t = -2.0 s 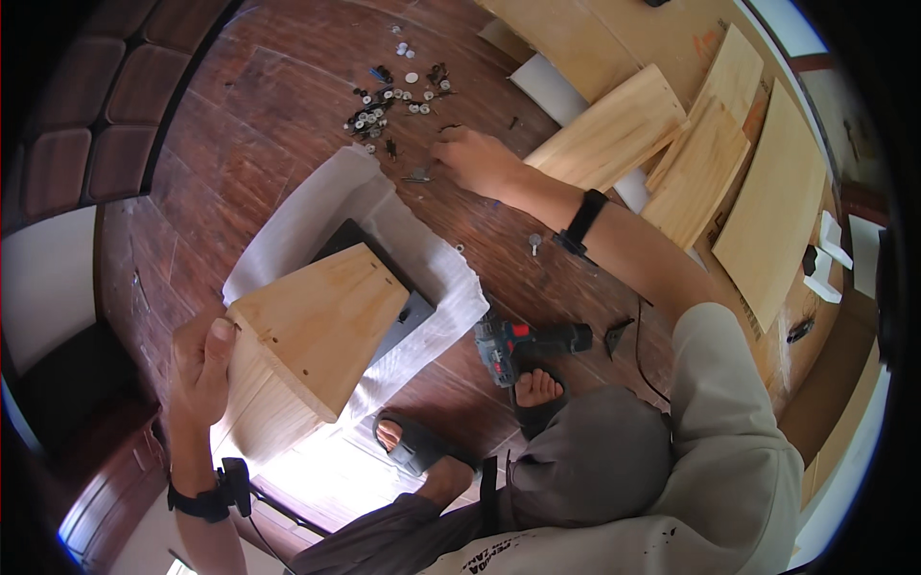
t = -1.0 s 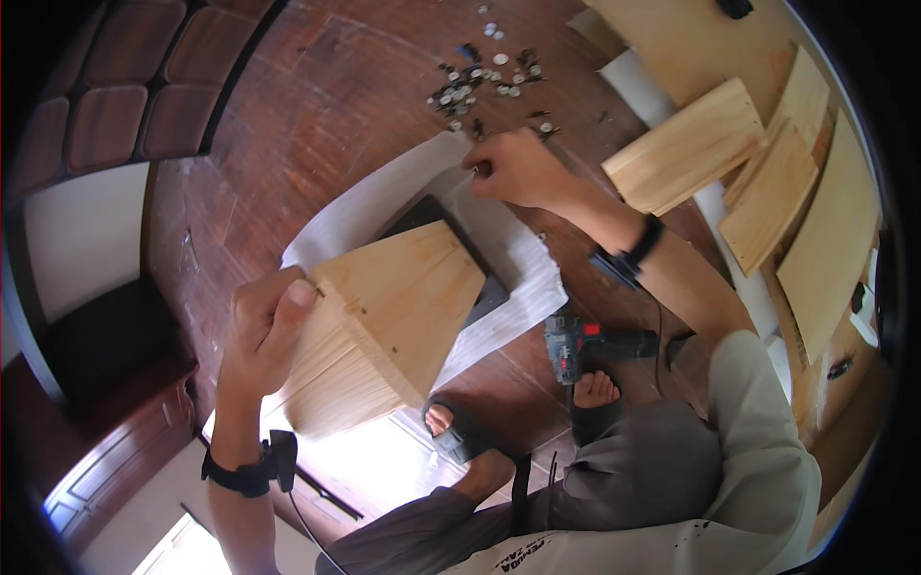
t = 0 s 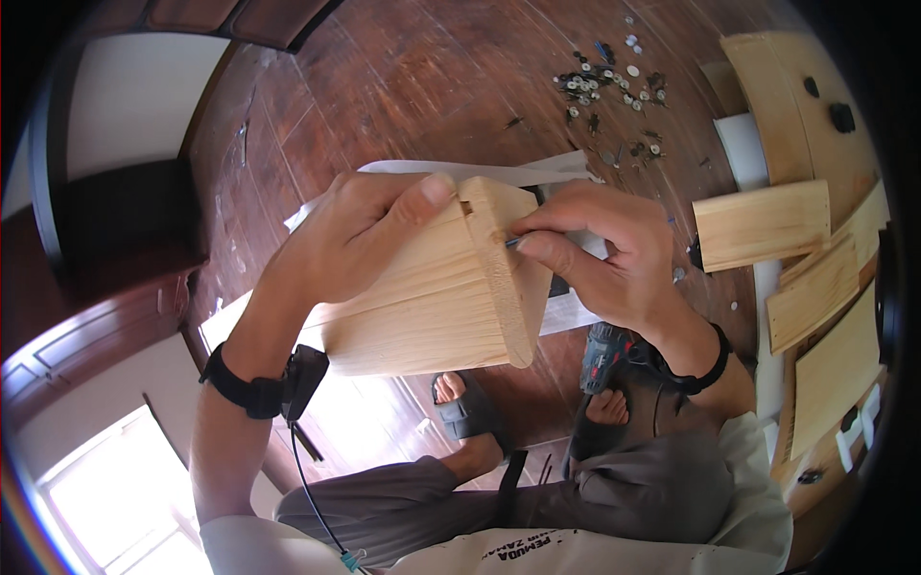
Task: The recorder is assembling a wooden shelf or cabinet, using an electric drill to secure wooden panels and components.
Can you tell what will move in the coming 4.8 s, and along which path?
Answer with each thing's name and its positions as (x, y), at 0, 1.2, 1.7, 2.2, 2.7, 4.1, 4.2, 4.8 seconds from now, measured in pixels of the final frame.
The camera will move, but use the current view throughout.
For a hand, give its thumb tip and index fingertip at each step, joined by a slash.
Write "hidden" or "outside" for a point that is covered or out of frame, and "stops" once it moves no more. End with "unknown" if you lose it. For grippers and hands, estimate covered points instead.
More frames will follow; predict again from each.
dark metal screw: (514, 240) (524, 247) (525, 254) (525, 262) (527, 269) (534, 293) (534, 294) (533, 279)
left hand: (447, 180)/(430, 216) (449, 177)/(456, 214) (444, 180)/(440, 224) (460, 203)/(428, 242) (460, 205)/(423, 242) (458, 215)/(410, 255) (456, 214)/(410, 258) (442, 204)/(428, 223)
right hand: (525, 250)/(521, 224) (526, 251)/(533, 233) (518, 251)/(528, 240) (527, 275)/(533, 247) (531, 285)/(533, 253) (530, 299)/(542, 270) (523, 302)/(540, 282) (522, 297)/(531, 271)

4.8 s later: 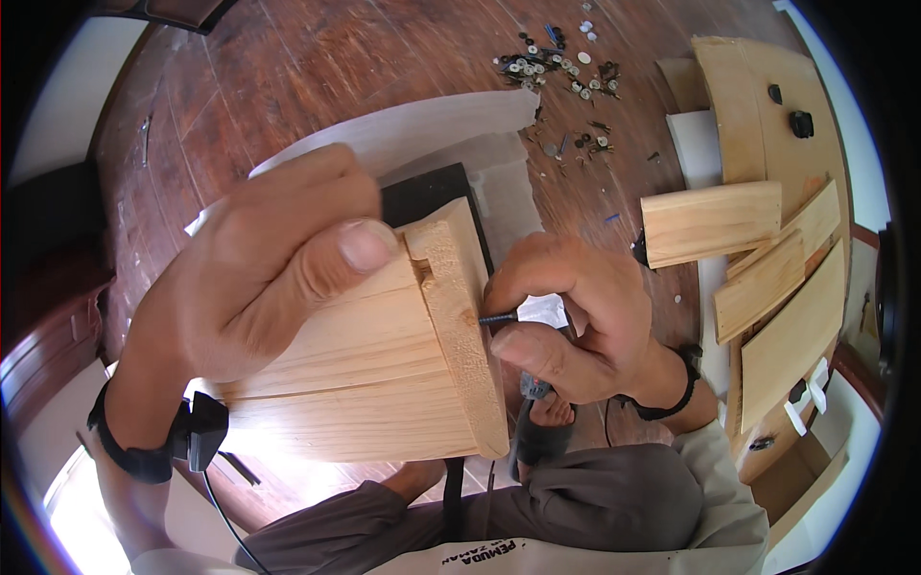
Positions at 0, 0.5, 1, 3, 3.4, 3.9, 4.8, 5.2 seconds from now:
wooden drawer frame with black front: (374, 352) (382, 353) (382, 343) (308, 372) (303, 371) (306, 368) (315, 368) (316, 366)
blue cordless drill: (535, 385) (535, 385) (535, 385) (742, 271) (726, 260) (714, 257) (710, 263) (697, 253)
dark metal screw: (498, 318) (489, 296) (480, 275) (490, 275) (482, 275) (481, 275) (476, 281) (459, 264)
left hand: (382, 233)/(350, 247) (390, 246)/(334, 283) (390, 227)/(374, 164) (399, 387)/(474, 257) (405, 387)/(486, 262) (404, 387)/(486, 267) (409, 388)/(494, 271) (404, 390)/(477, 275)
right hand: (490, 346)/(494, 306) (474, 344)/(493, 335) (592, 376)/(590, 338) (692, 320)/(676, 288) (688, 310)/(666, 272) (681, 311)/(657, 269) (670, 313)/(654, 278) (651, 301)/(634, 237)

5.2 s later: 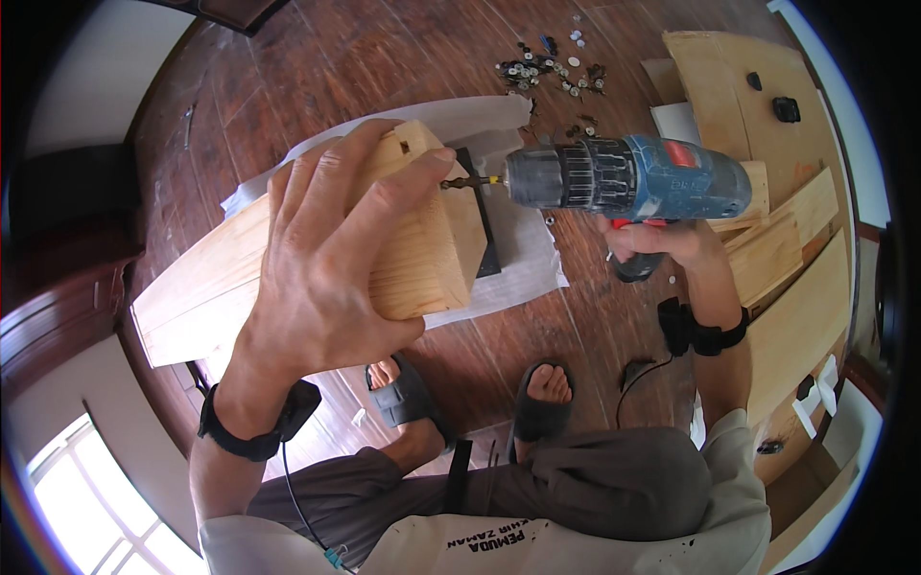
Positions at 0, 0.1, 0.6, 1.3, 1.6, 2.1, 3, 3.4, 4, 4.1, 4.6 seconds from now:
wooden drawer frame with black front: (328, 244) (331, 243) (357, 243) (358, 247) (364, 234) (345, 224) (372, 241) (383, 242) (385, 247) stops
blue cordless drill: (648, 184) (643, 188) (650, 241) (573, 299) stops
dark metal screw: (443, 184) (440, 187) (423, 188) hidden hidden hidden hidden hidden hidden hidden hidden
left hand: (398, 297)/(445, 167) (395, 298)/(443, 170) (389, 292)/(436, 168) (416, 303)/(431, 183) (408, 303)/(439, 183) (434, 330)/(442, 203) (401, 306)/(431, 175) (407, 288)/(430, 168) (416, 292)/(428, 167) unknown
right hand: (621, 240)/(601, 188) (613, 235)/(593, 183) (616, 282)/(609, 235) (591, 299)/(593, 277) (613, 90)/(614, 88) (543, 42)/(548, 39) (559, 198)/(560, 192) (539, 201)/(538, 204) (540, 207)/(543, 218) (541, 208)/(544, 219) (598, 320)/(596, 281)

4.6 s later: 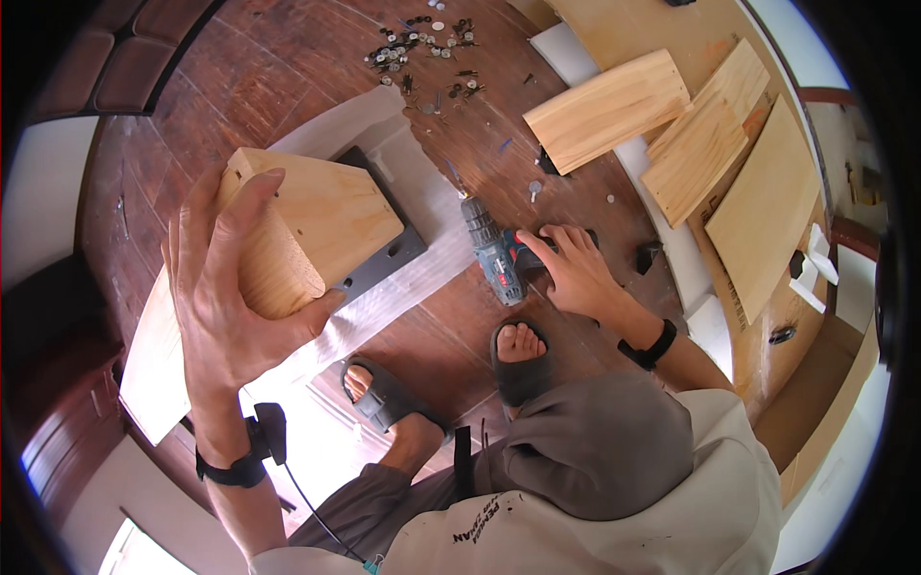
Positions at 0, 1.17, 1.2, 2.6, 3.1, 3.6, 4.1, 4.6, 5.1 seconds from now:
wooden drawer frame with black front: (273, 266) (267, 271) (267, 272) (265, 279) (254, 285) (249, 281) (248, 271) (263, 259) (255, 270)
blue cordless drill: (507, 252) (550, 237) (550, 238) (509, 281) (509, 281) (509, 281) (509, 281) (509, 281) (572, 188)
left hand: (314, 297)/(276, 180) (319, 310)/(276, 189) (318, 310)/(278, 188) (327, 322)/(282, 194) (321, 306)/(283, 185) (320, 295)/(288, 180) (317, 297)/(282, 183) (326, 293)/(315, 196) (336, 256)/(308, 213)
right hand: (544, 263)/(525, 225) (527, 294)/(508, 266) (528, 291)/(508, 266) (428, 117)/(416, 101) (333, 250)/(325, 232) (342, 236)/(347, 225) (314, 233)/(319, 213) (543, 270)/(512, 243) (550, 252)/(532, 219)

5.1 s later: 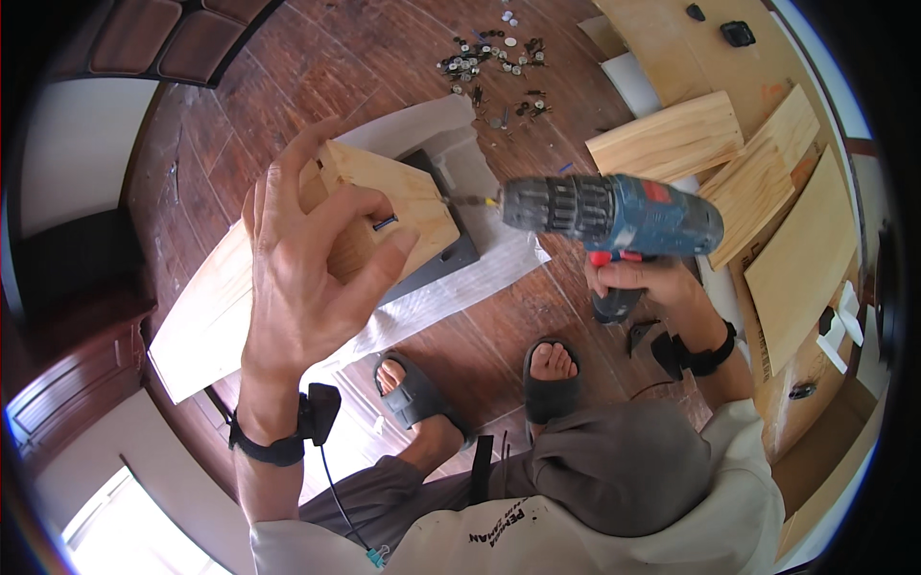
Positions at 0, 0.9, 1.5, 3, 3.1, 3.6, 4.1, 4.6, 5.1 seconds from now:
wooden drawer frame with black front: (309, 256) (291, 279) (284, 281) (300, 261) (306, 268) (358, 206) (358, 206) (309, 269) (264, 247)
blue cordless drill: (626, 223) (591, 175) (581, 150) (560, 151) (561, 166) (574, 301) (592, 295) stops
left hand: (400, 256)/(378, 211) (390, 292)/(368, 198) (382, 286)/(376, 198) (359, 284)/(354, 187) (346, 285)/(340, 177) (160, 297)/(136, 226) (150, 352)/(136, 332) (181, 350)/(192, 330) (245, 271)/(266, 259)
right hand: (596, 280)/(584, 245) (566, 240)/(548, 214) (566, 215)/(558, 197) (549, 208)/(519, 167) (543, 224)/(517, 180) (564, 298)/(578, 276) (589, 304)/(599, 290) (461, 265)/(481, 238) (352, 110)/(382, 127)

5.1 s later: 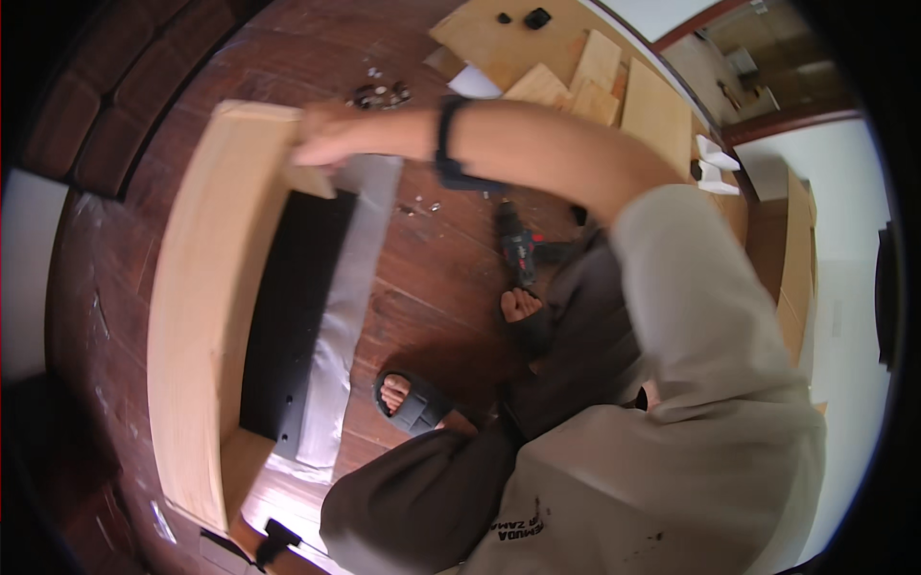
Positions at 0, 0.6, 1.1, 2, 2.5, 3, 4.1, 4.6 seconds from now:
wooden drawer frame with black front: (237, 309) (217, 304) (253, 284) (282, 242) (282, 242) (282, 242) (276, 243) (268, 243)
dark metal screw: hidden hidden hidden hidden hidden (424, 98) (401, 278) (416, 279)
left hand: (215, 353)/(231, 337) (300, 356)/(310, 351) (377, 341)/(379, 340) (325, 386)/(312, 371) (347, 497)/(329, 470) (360, 324)/(370, 182) (368, 300)/(397, 183) (381, 200)/(389, 167)
right hand: (322, 138)/(348, 148) (555, 142)/(524, 130) (659, 313)/(652, 303) (510, 190)/(507, 188) (406, 160)/(400, 157) (434, 85)/(421, 77) (417, 293)/(419, 273) (433, 286)/(436, 270)

